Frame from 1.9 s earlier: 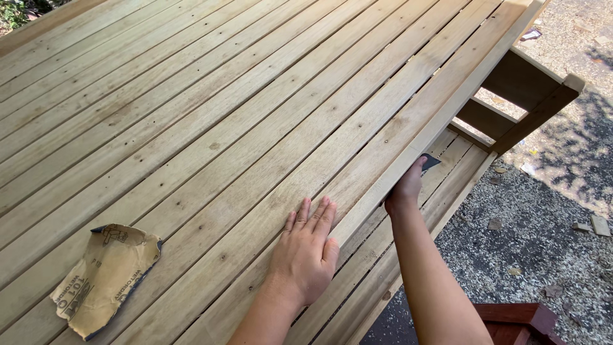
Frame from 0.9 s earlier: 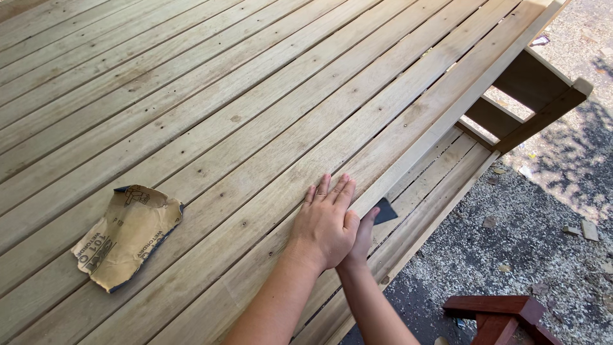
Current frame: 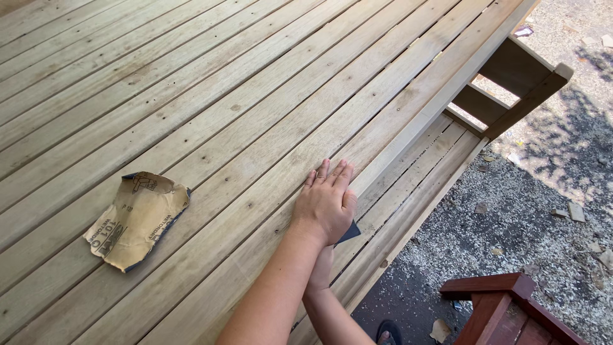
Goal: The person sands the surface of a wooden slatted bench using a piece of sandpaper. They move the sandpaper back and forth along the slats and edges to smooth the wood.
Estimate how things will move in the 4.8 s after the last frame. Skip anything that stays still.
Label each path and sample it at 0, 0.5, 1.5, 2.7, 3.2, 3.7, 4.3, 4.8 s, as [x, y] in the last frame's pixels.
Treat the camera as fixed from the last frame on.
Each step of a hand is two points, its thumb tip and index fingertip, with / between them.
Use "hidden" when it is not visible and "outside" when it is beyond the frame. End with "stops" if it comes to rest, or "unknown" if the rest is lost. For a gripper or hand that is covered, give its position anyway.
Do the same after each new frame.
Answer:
tan sandpaper piece with black grit side: [350, 232] [394, 174] [351, 200] [393, 96] [317, 137] [281, 175] [306, 162] [381, 118]
left hand: [348, 191]/[345, 163] [286, 236]/[270, 204] [259, 220]/[244, 195] [248, 186]/[221, 170] [232, 190]/[208, 177] [226, 181]/[210, 166] [233, 178]/[215, 161] [234, 179]/[214, 163]
right hand: [336, 212]/[331, 192] [384, 174]/[368, 161] [314, 205]/[322, 185] [349, 91]/[357, 71] [286, 144]/[277, 128] [258, 193]/[252, 166] [278, 179]/[276, 153] [346, 118]/[369, 100]

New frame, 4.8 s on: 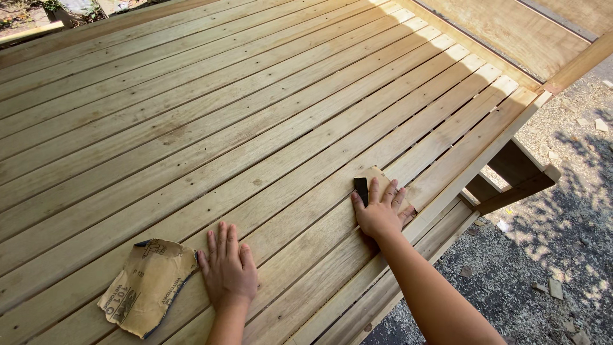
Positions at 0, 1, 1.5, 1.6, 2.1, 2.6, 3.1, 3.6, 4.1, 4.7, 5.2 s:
tan sandpaper piece with black grit side: [384, 199] [306, 232] [373, 188] [315, 213] [388, 181] [315, 211] [281, 255] [337, 219] [301, 249] [294, 251] [321, 231]
left hand: [244, 245]/[228, 224] [246, 238]/[233, 214] [238, 236]/[225, 214] [235, 235]/[223, 214] [231, 238]/[221, 216] [224, 241]/[214, 221] [219, 253]/[202, 237] [230, 255]/[217, 241] [236, 260]/[226, 243] stops
right hand: [352, 195]/[376, 179] [288, 255]/[290, 221] [340, 197]/[350, 174] [297, 237]/[297, 204] [346, 181]/[359, 160] [296, 223]/[298, 204] [293, 289]/[273, 285] [343, 252]/[331, 256] [327, 263]/[321, 261] [312, 277]/[295, 282] [334, 257]/[320, 261]

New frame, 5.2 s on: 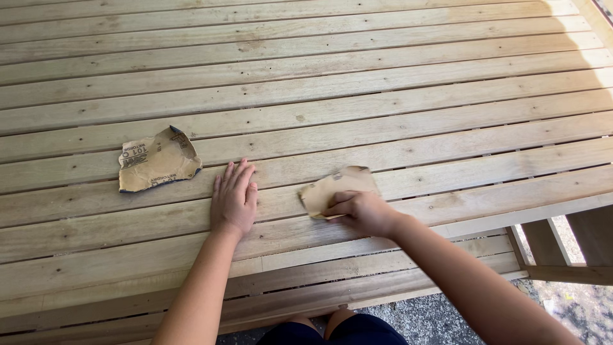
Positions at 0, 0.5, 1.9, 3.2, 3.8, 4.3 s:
tan sandpaper piece with black grit side: [338, 192] [415, 176] [345, 213] [273, 225] [314, 218] [414, 202]
left hand: [253, 180]/[252, 162] [255, 177]/[255, 164] [260, 166]/[263, 158] stops
right hand: [338, 220]/[323, 217] [410, 204]/[403, 199] [347, 237]/[341, 236] [272, 252]/[263, 255] [316, 244]/[309, 243] [411, 224]/[403, 219]

